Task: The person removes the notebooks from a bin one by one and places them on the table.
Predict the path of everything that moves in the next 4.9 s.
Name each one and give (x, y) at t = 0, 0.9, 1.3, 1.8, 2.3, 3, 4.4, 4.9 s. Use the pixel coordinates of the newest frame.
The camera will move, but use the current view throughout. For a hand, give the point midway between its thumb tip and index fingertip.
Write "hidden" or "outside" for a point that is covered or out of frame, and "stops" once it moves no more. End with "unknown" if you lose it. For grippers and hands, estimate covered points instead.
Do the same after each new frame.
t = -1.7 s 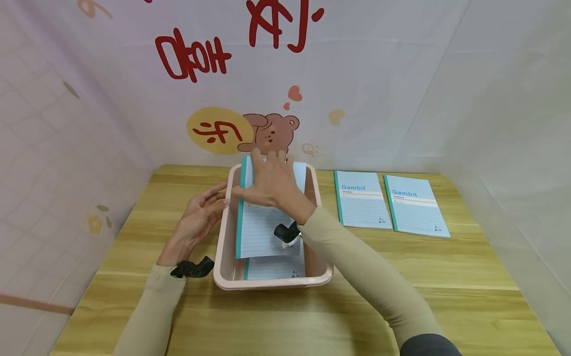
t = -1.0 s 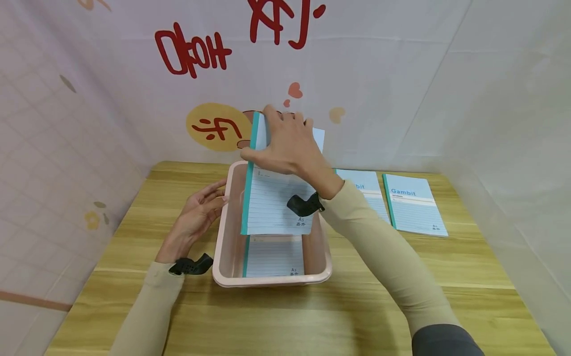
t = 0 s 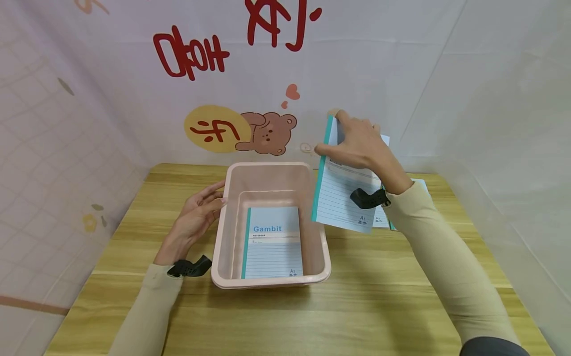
light blue Gambit notebook: (352, 178) (371, 226) (371, 247) (372, 264) (373, 270) stops
right hand: (326, 134) (347, 190) (343, 215) (340, 234) (343, 239) (352, 209) (292, 150) (252, 169)

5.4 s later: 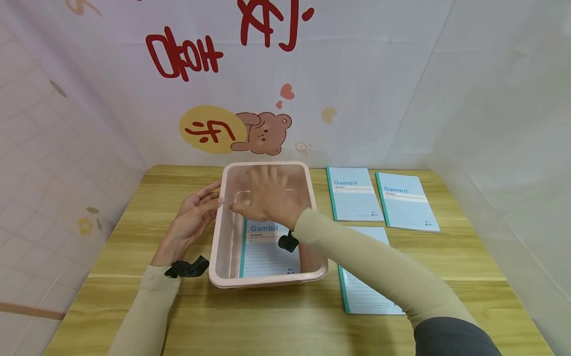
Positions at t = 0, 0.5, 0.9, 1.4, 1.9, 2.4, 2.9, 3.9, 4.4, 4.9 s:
light blue Gambit notebook: (270, 242) (270, 242) (270, 242) (270, 242) (271, 240) (271, 237) (269, 235) (273, 216) (279, 199) (301, 185)
right hand: (239, 188) (241, 203) (241, 209) (244, 217) (242, 214) (243, 212) (235, 209) (240, 183) (242, 156) (263, 139)

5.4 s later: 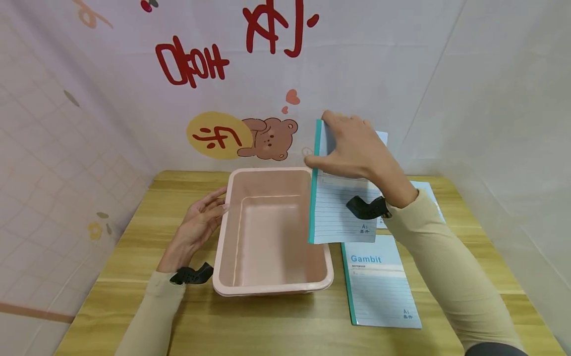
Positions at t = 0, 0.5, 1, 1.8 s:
light blue Gambit notebook: (347, 184) (400, 197) (431, 225) (441, 275)
right hand: (315, 141) (371, 158) (400, 192) (402, 237)

